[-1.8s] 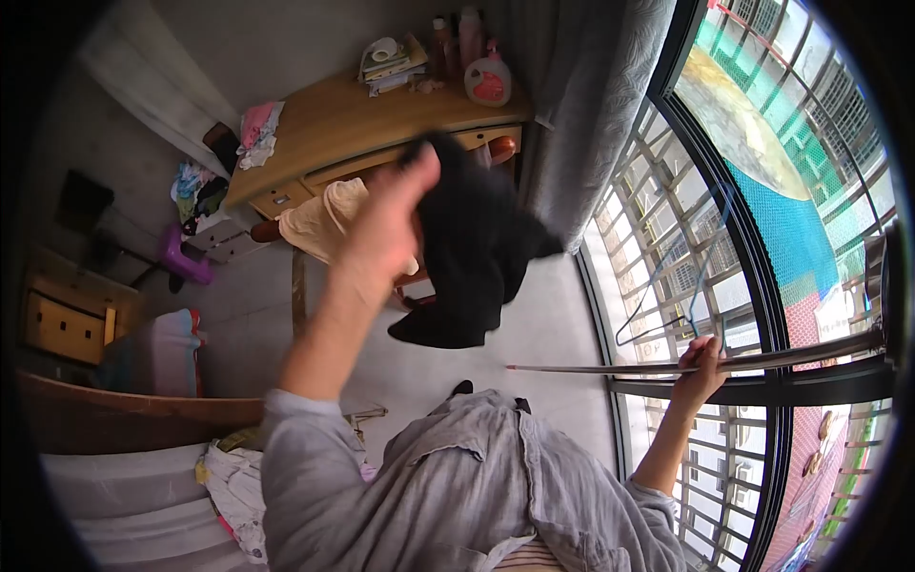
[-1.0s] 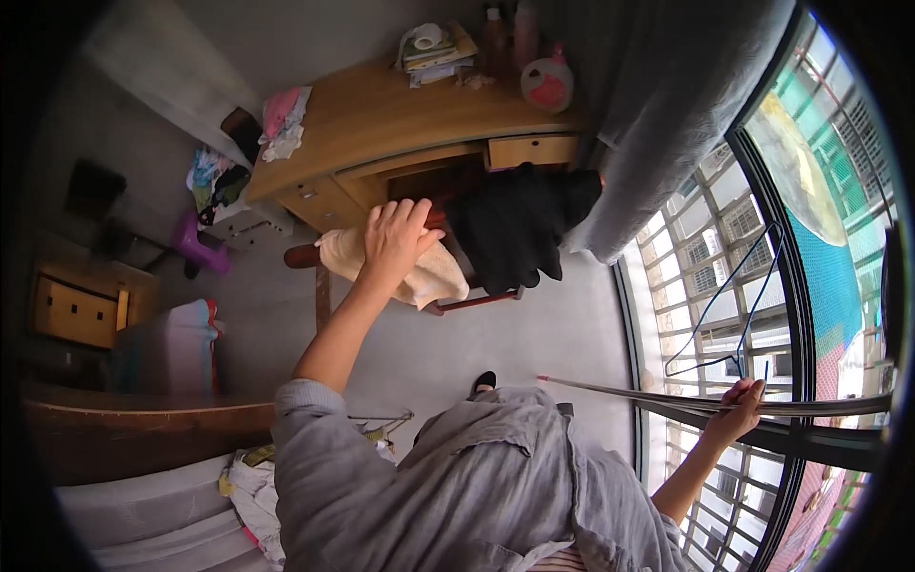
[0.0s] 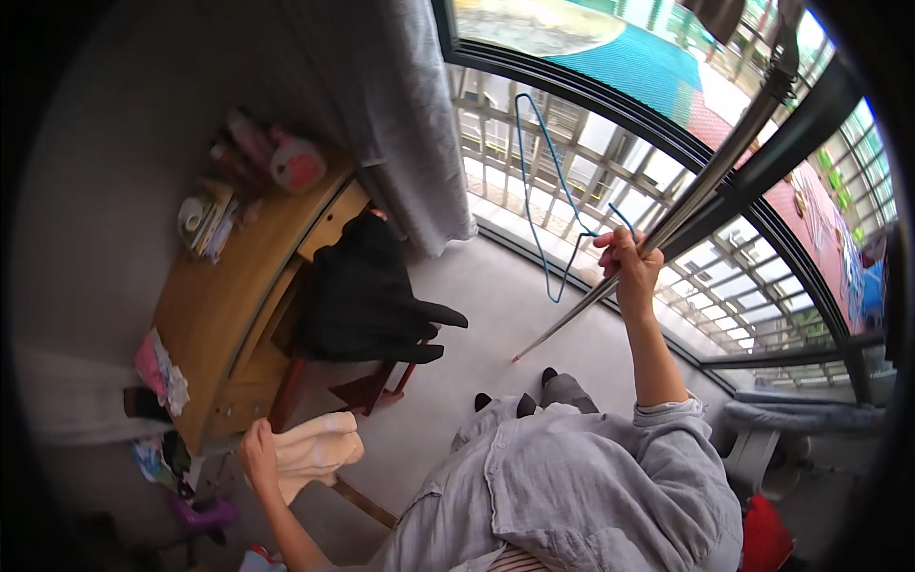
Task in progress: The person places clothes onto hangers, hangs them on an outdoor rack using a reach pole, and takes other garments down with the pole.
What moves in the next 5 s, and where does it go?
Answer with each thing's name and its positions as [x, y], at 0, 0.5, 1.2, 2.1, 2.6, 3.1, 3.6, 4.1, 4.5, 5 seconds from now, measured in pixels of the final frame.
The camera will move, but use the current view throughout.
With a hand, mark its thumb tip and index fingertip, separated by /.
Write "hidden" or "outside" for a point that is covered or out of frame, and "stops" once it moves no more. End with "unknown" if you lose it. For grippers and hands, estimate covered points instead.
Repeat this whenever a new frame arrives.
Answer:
metal reach pole: [658, 240] [715, 210] [754, 197] [627, 1] outside outside outside outside outside outside
blue hanger: [555, 200] [581, 184] [653, 64] [637, 68] stops
left hand: [264, 424]/[263, 424] [578, 290]/[538, 228] [648, 89]/[620, 55] [656, 53]/[657, 53] unknown
right hand: [621, 226]/[606, 243] [656, 235]/[638, 243] [706, 203]/[704, 209] [619, 161]/[632, 163] unknown

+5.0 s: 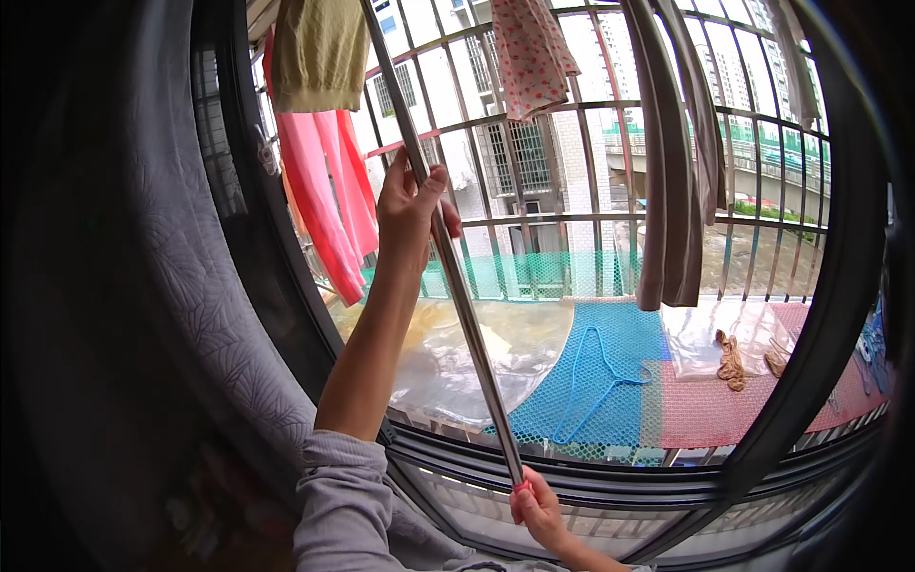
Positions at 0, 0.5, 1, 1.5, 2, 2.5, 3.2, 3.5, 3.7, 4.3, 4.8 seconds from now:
metal reach pole: [440, 236] [573, 335] [595, 525] outside outside outside outside hidden hidden hidden outside
olive knit top: [319, 54] [338, 94] [393, 467] outside outside hidden hidden hidden hidden hidden hidden
left hand: [444, 172]/[418, 146] [622, 463]/[596, 426] outside/[477, 556] unknown
right hand: [522, 493]/[515, 467] [610, 455]/[619, 374] outside/[623, 567] outside outside outside outside unknown

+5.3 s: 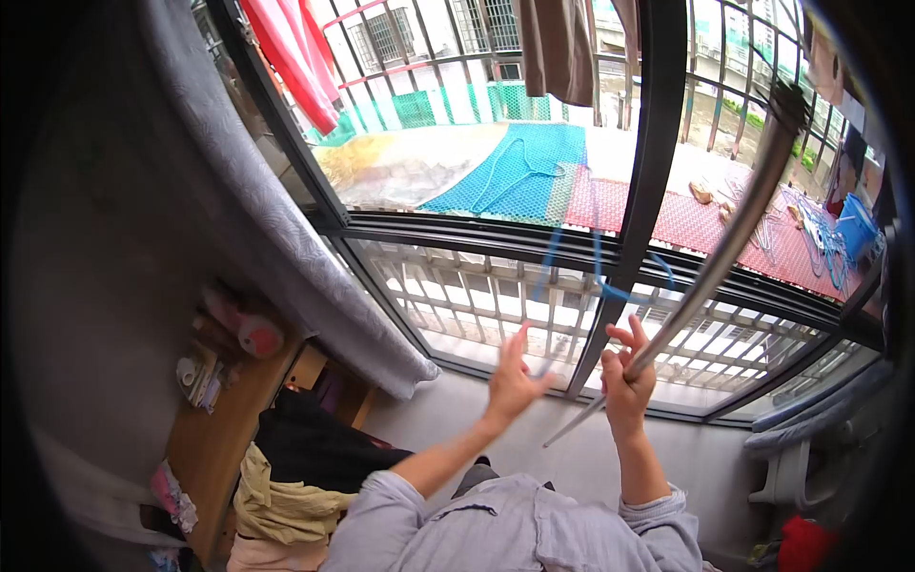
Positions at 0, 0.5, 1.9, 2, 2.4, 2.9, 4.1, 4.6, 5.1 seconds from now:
metal reach pole: [679, 317] [688, 357] [743, 435] [757, 450] [819, 482] [835, 475] [846, 311] [830, 319] [832, 331]
blue hanger: [512, 172] [512, 172] [462, 133] [452, 168] [633, 242] [803, 273] [810, 251] stops
blue hanger: [579, 272] [500, 171] [469, 130] [461, 165] [652, 244] [813, 274] [844, 194] [831, 255] hidden
left hand: [550, 373]/[522, 324] [492, 206]/[482, 190] [483, 176]/[474, 165] [488, 204]/[467, 188] [653, 342]/[650, 326] [791, 335]/[790, 330] [842, 264]/[835, 257] [836, 319]/[823, 300] [852, 408]/[860, 387]
right hand: [605, 356]/[625, 324] [637, 354]/[640, 352] [699, 408]/[696, 411] [717, 423]/[713, 426] [788, 461]/[783, 465] [807, 464]/[805, 467] [832, 339]/[832, 345] [815, 354]/[820, 353] unknown

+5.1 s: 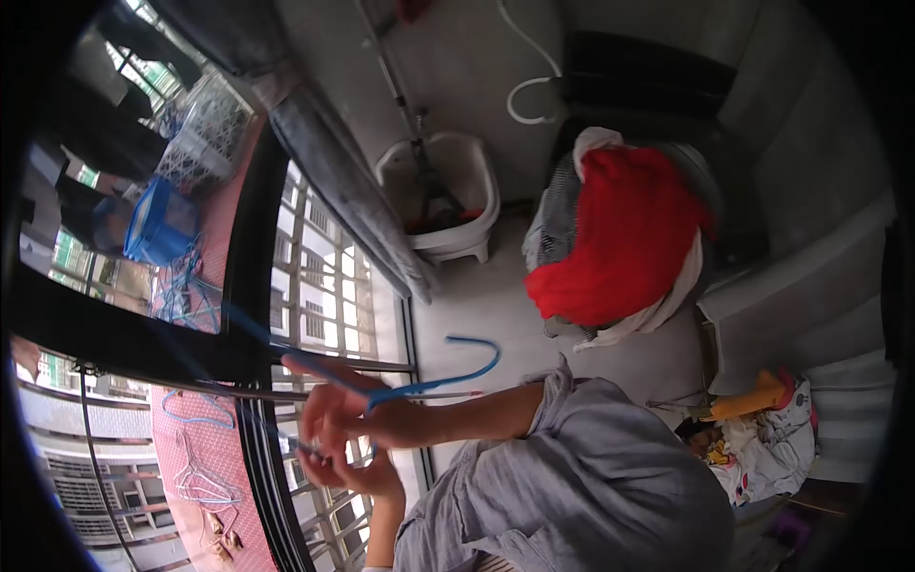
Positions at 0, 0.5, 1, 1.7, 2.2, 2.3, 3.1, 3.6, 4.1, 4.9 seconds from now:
blue hanger: [322, 379] [769, 200] [786, 203] [605, 426] outside outside [512, 557] [477, 507] [557, 533] [518, 557]
red shirt: [622, 236] [622, 236] [654, 199] [513, 461] [539, 541] [535, 542] [464, 507] [495, 521] [505, 547] [516, 524]
left hand: [367, 431]/[330, 437] [634, 208]/[623, 177] [662, 85]/[664, 88] outside/[495, 561] outside outside outside outside outside outside
right hand: [333, 436]/[289, 371] [765, 202]/[742, 175] [770, 212]/[780, 190] [627, 442]/[626, 425] outside outside [506, 571]/[501, 563] [484, 521]/[482, 511] [573, 509]/[569, 508] [522, 562]/[513, 553]

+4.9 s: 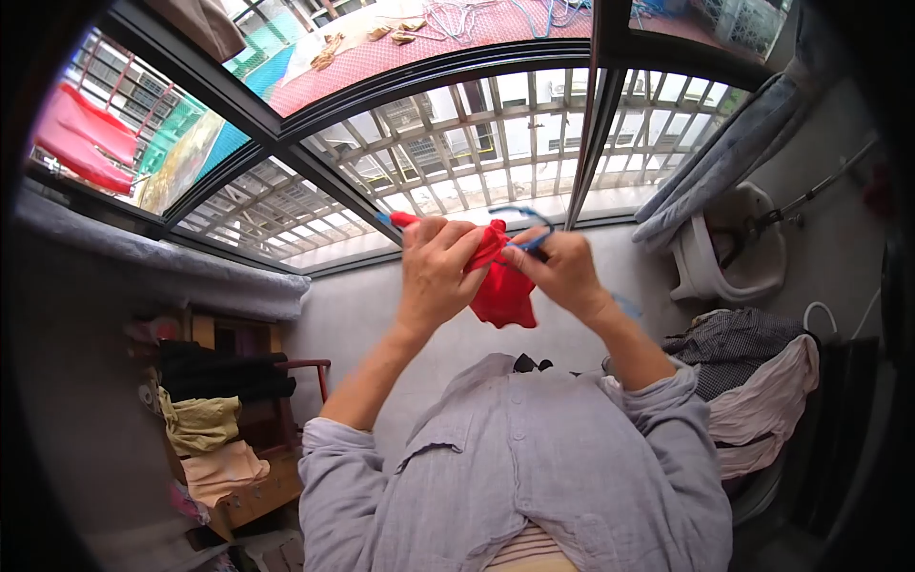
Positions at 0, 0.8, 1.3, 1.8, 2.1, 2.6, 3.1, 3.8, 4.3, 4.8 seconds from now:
metal reach pole: [588, 129] [588, 129] [588, 129] [588, 129] [588, 129] [588, 129] [588, 129] [591, 68] [503, 55] [411, 63]
blue hanger: [515, 246] [396, 196] [418, 222] [390, 187] [343, 204] [272, 251] [238, 249] [337, 146] [376, 45] [331, 41]
red shirt: [496, 279] [467, 208] [431, 205] [332, 233] [297, 245] [359, 274] [272, 259] [343, 110] outside [288, 43]
left hand: [483, 249]/[484, 232] [374, 234]/[371, 220] [383, 255]/[380, 237] [324, 236]/[319, 235] [310, 231]/[296, 220] [249, 238]/[260, 254] [202, 242]/[219, 253] [308, 126]/[325, 146] [354, 15]/[364, 46] [304, 12]/[312, 47]
right hand: [505, 252]/[516, 244] [576, 228]/[588, 217] [559, 219]/[569, 209] [576, 181]/[587, 163] [534, 200]/[540, 192] [524, 188]/[544, 164] [427, 204]/[420, 182] [582, 91]/[604, 86] [513, 133]/[515, 141] [449, 171]/[459, 178]

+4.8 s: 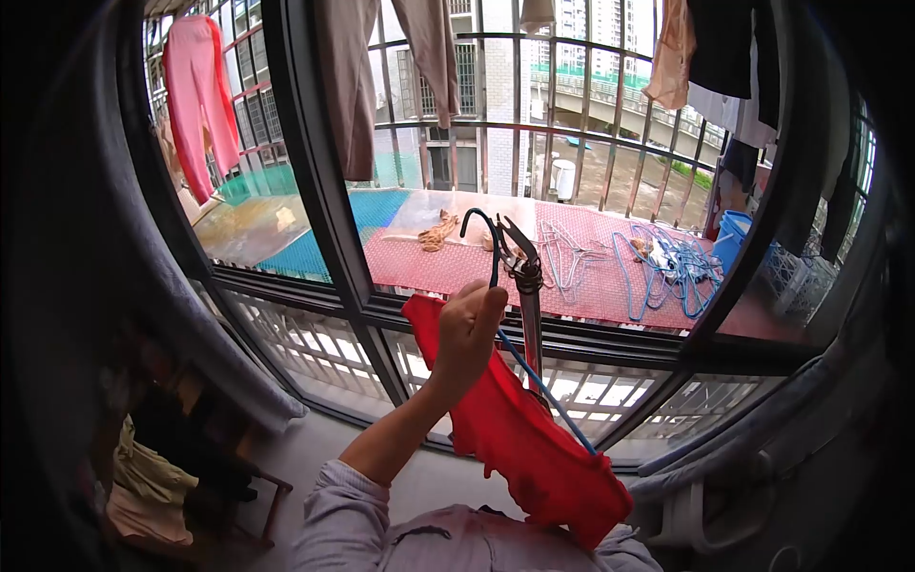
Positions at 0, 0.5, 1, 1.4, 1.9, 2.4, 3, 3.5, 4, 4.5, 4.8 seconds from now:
metal reach pole: [532, 336] [428, 320] [259, 280] [208, 262] [225, 185] [241, 150] [236, 132] [236, 144] [229, 148] [231, 156] [228, 157]
blue hanger: [508, 343] [375, 352] [193, 144] hidden hidden hidden hidden hidden hidden hidden hidden
red shirt: [522, 436] [348, 448] [181, 305] [135, 224] [162, 130] [190, 94] [190, 92] [193, 100] [201, 96] stops
left hand: [499, 290]/[480, 324] [355, 319]/[359, 318] [349, 458]/[334, 441] [241, 340]/[248, 351] [210, 171]/[222, 180] [245, 150]/[235, 136] [238, 132]/[236, 116] [225, 160]/[220, 142] [229, 157]/[223, 141] [233, 172]/[225, 157] [232, 173]/[222, 158]
right hand: [515, 447]/[520, 454] [449, 436]/[460, 443] [232, 334]/[247, 341] [259, 393]/[274, 353] [312, 398]/[324, 402] [263, 277]/[270, 280] [248, 238]/[255, 242] [258, 266]/[264, 270] [243, 263]/[250, 258] [248, 275]/[252, 267] [246, 276]/[249, 269]

